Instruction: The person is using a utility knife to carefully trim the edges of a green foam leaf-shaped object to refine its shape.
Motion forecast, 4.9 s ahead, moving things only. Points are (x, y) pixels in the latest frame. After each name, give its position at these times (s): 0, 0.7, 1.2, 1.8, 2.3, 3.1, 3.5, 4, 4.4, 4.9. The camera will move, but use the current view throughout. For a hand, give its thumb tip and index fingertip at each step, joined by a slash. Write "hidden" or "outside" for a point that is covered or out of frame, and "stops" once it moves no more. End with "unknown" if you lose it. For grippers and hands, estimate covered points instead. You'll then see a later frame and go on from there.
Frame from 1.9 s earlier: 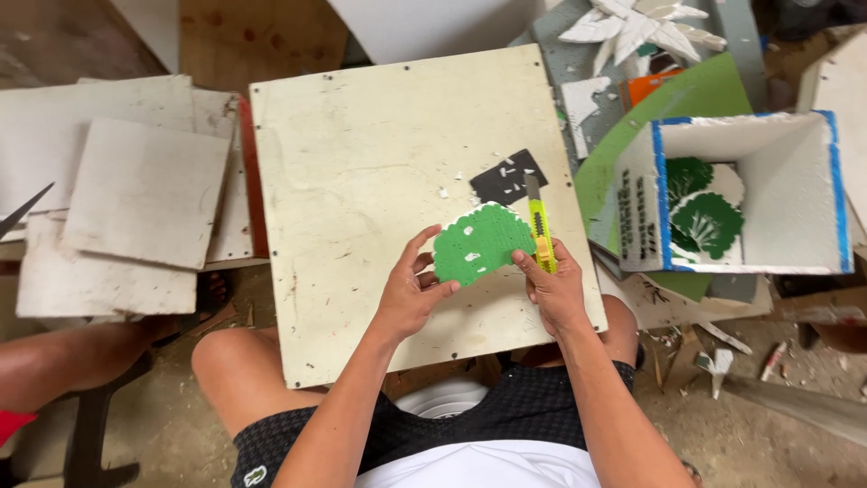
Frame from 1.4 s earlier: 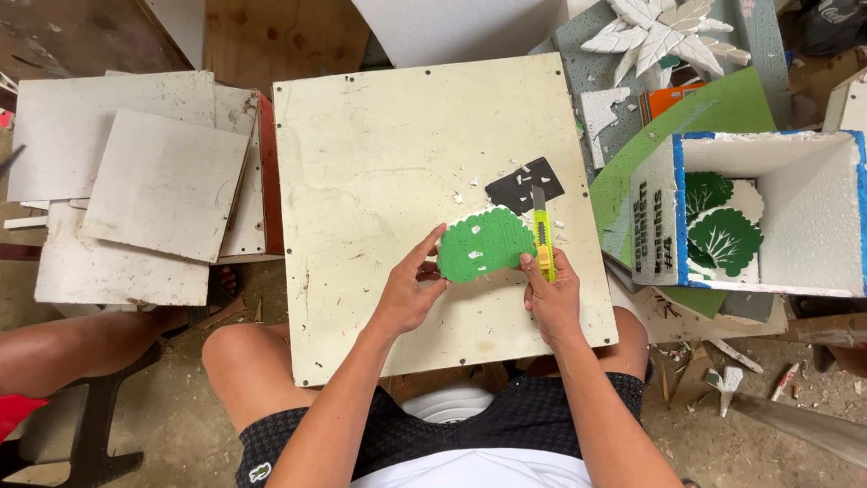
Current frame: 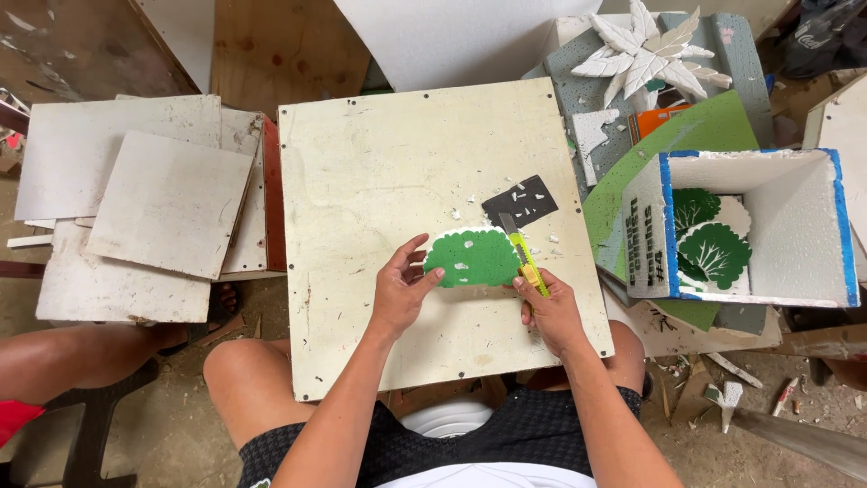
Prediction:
green and white foam leaf cutout: (471, 258) (555, 221) (416, 240) (410, 265) (414, 265) (424, 259) (446, 249) (442, 247) (421, 245) (424, 262)
yellow utility knife: (524, 259) (568, 280) (559, 221) (600, 159) (635, 170) (609, 238) (533, 239) (507, 239) (524, 245) (484, 265)
black sandpaper piece: (520, 205) (520, 205) (520, 205) (545, 192) (540, 204) (532, 225) (531, 232) stops
left hand: (447, 273)/(427, 235) (528, 365)/(522, 347) (398, 238)/(390, 236) (388, 261)/(383, 266) (393, 262)/(386, 265) (407, 258)/(393, 260) (410, 268)/(404, 267) (429, 250)/(421, 242) (411, 239)/(409, 223) (429, 235)/(417, 235)
right hand: (515, 280)/(515, 276) (563, 269)/(564, 267) (543, 232)/(542, 240) (553, 194)/(581, 193) (605, 184)/(622, 193) (554, 235)/(574, 241) (483, 261)/(506, 271) (466, 272)/(495, 281) (524, 260)/(515, 254) (492, 282)/(489, 251)

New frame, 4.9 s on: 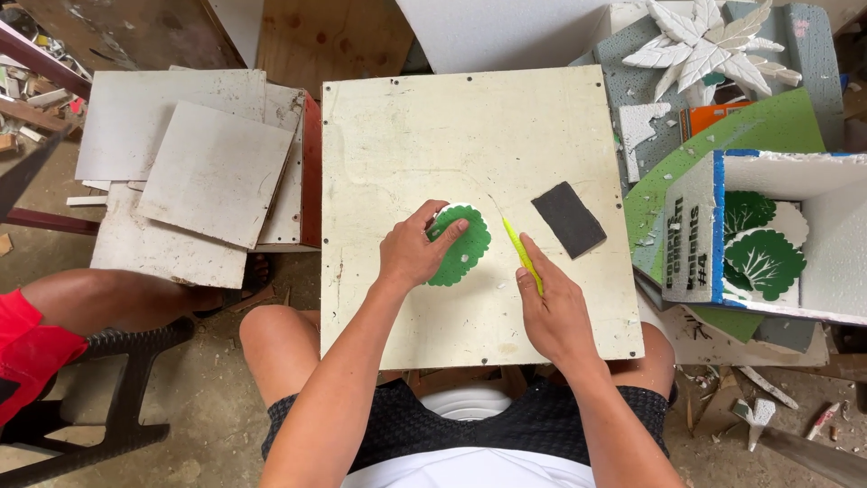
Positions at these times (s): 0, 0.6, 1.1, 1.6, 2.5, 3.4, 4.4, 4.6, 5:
green and white foam leaf cutout: (457, 244) (456, 245) (458, 234) (457, 237) (458, 242) (459, 240) (487, 261) (480, 266) (465, 238)
yellow utility knife: (519, 249) (519, 256) (487, 254) (488, 255) (510, 248) (490, 253) (519, 233) (511, 231) (538, 248)
left hand: (464, 216)/(451, 217) (471, 216)/(460, 220) (474, 219)/(457, 216) (473, 222)/(455, 217) (472, 218)/(457, 213) (469, 215)/(461, 208) (488, 233)/(495, 214) (492, 240)/(478, 216) (468, 239)/(469, 224)
right hand: (526, 266)/(524, 236) (528, 273)/(526, 244) (500, 294)/(494, 258) (503, 294)/(495, 258) (524, 272)/(517, 239) (501, 289)/(494, 254) (504, 251)/(507, 238) (517, 250)/(501, 242) (557, 263)/(541, 247)

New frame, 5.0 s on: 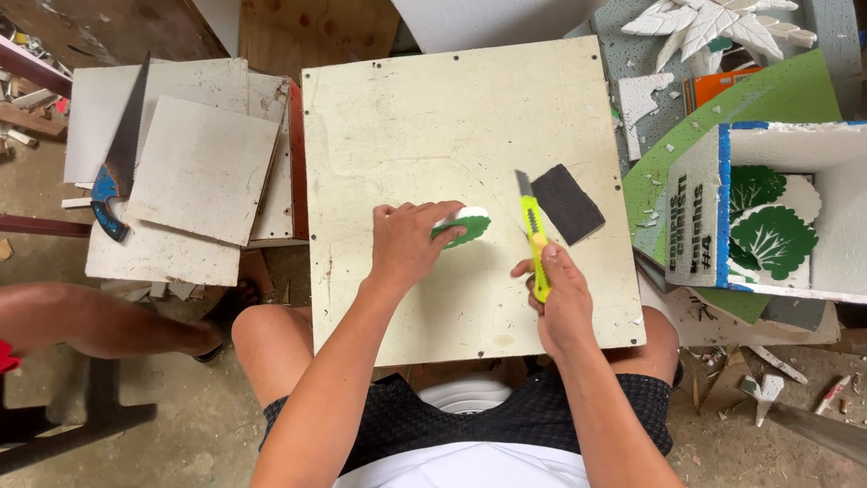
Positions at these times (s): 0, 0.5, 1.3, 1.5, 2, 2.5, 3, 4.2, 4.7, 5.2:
green and white foam leaf cutout: (458, 228) (459, 232) (457, 230) (457, 231) (457, 231) (461, 230) (463, 232) (488, 258) (490, 274) (467, 250)
yellow utility knife: (534, 235) (507, 270) (501, 272) (501, 273) (501, 269) (489, 255) (491, 256) (548, 240) (548, 239) (556, 237)
left hand: (461, 229)/(462, 213) (458, 234)/(457, 223) (456, 235)/(456, 224) (456, 235)/(456, 223) (458, 236)/(457, 224) (458, 235)/(457, 222) (459, 235)/(458, 223) (488, 231)/(472, 217) (489, 246)/(485, 220) (477, 240)/(473, 233)
right hand: (554, 249)/(537, 234) (521, 281)/(507, 262) (512, 281)/(504, 262) (512, 281)/(503, 261) (512, 282)/(507, 260) (501, 288)/(492, 256) (504, 287)/(494, 255) (536, 253)/(547, 238) (539, 253)/(547, 235) (559, 251)/(559, 232)

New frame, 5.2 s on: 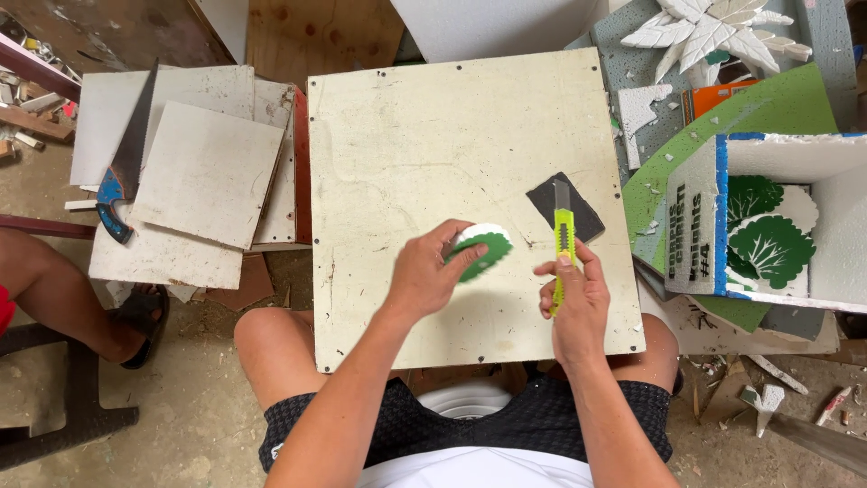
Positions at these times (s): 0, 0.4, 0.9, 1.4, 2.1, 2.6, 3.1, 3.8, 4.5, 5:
green and white foam leaf cutout: (475, 252) (458, 232) (463, 228) (465, 229) (464, 228) (464, 229) (463, 227) (464, 226) (474, 248) (477, 251)
yellow utility knife: (564, 241) (513, 270) (504, 273) (502, 274) (501, 271) (504, 266) (498, 265) (513, 259) (542, 286) (539, 292)
left hand: (486, 243)/(481, 235) (462, 234)/(462, 229) (463, 235)/(464, 229) (464, 234)/(464, 227) (466, 232)/(462, 227) (463, 233)/(461, 228) (463, 232)/(463, 227) (464, 232)/(462, 226) (484, 219)/(476, 204) (482, 225)/(472, 210)
right hand: (567, 256)/(566, 237) (530, 282)/(517, 255) (514, 282)/(506, 261) (511, 281)/(501, 261) (510, 281)/(503, 258) (508, 285)/(510, 251) (504, 291)/(503, 253) (521, 283)/(524, 252) (551, 287)/(539, 259) (550, 299)/(537, 264)

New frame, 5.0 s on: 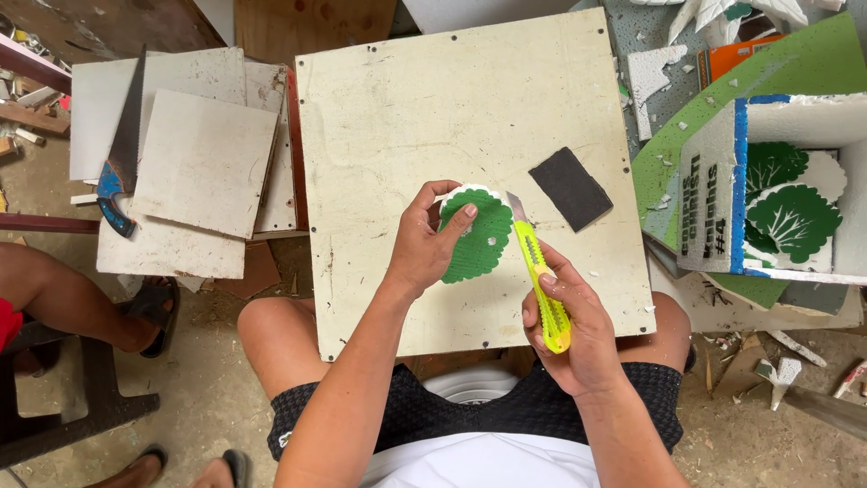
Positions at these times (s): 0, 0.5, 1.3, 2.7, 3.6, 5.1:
yellow utility knife: (538, 272) (529, 273) (513, 277) (517, 273) (543, 270) (507, 272)
left hand: (476, 206)/(466, 191) (479, 210)/(467, 195) (484, 221)/(480, 206) (490, 223)/(490, 207) (494, 222)/(494, 203) (482, 227)/(477, 206)
right hand: (548, 278)/(535, 243) (531, 281)/(530, 234) (521, 283)/(514, 248) (523, 280)/(520, 245) (540, 284)/(548, 248) (505, 299)/(506, 250)

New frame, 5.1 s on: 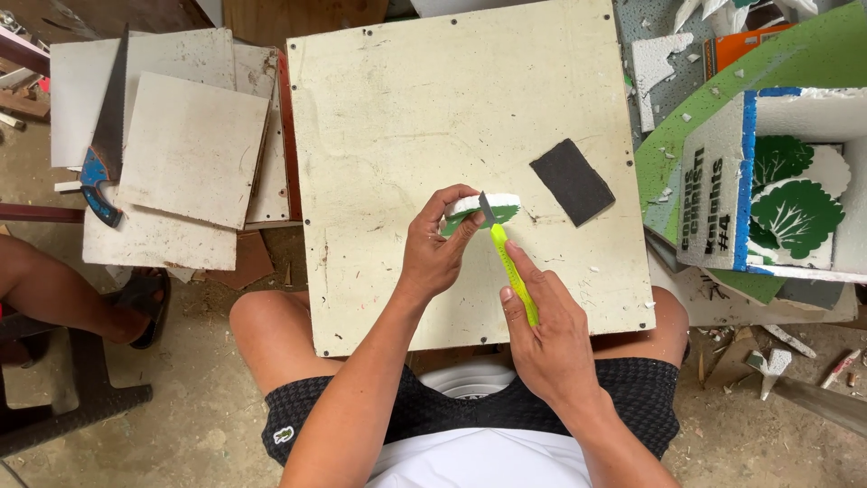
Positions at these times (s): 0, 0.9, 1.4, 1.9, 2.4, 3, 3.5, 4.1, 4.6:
green and white foam leaf cutout: (480, 213) (478, 213) (477, 213) (480, 224) (482, 233) (474, 220) (476, 219) stops
yellow utility knife: (509, 266) (505, 261) (504, 259) (537, 253) (542, 259) (532, 268) (521, 277) (520, 271) (558, 258)
right hand: (507, 294)/(509, 243) (503, 292)/(505, 240) (503, 292)/(506, 240) (540, 278)/(546, 232) (551, 282)/(552, 231) (544, 292)/(541, 249) (535, 295)/(527, 254) (531, 290)/(526, 250) (566, 283)/(567, 235)

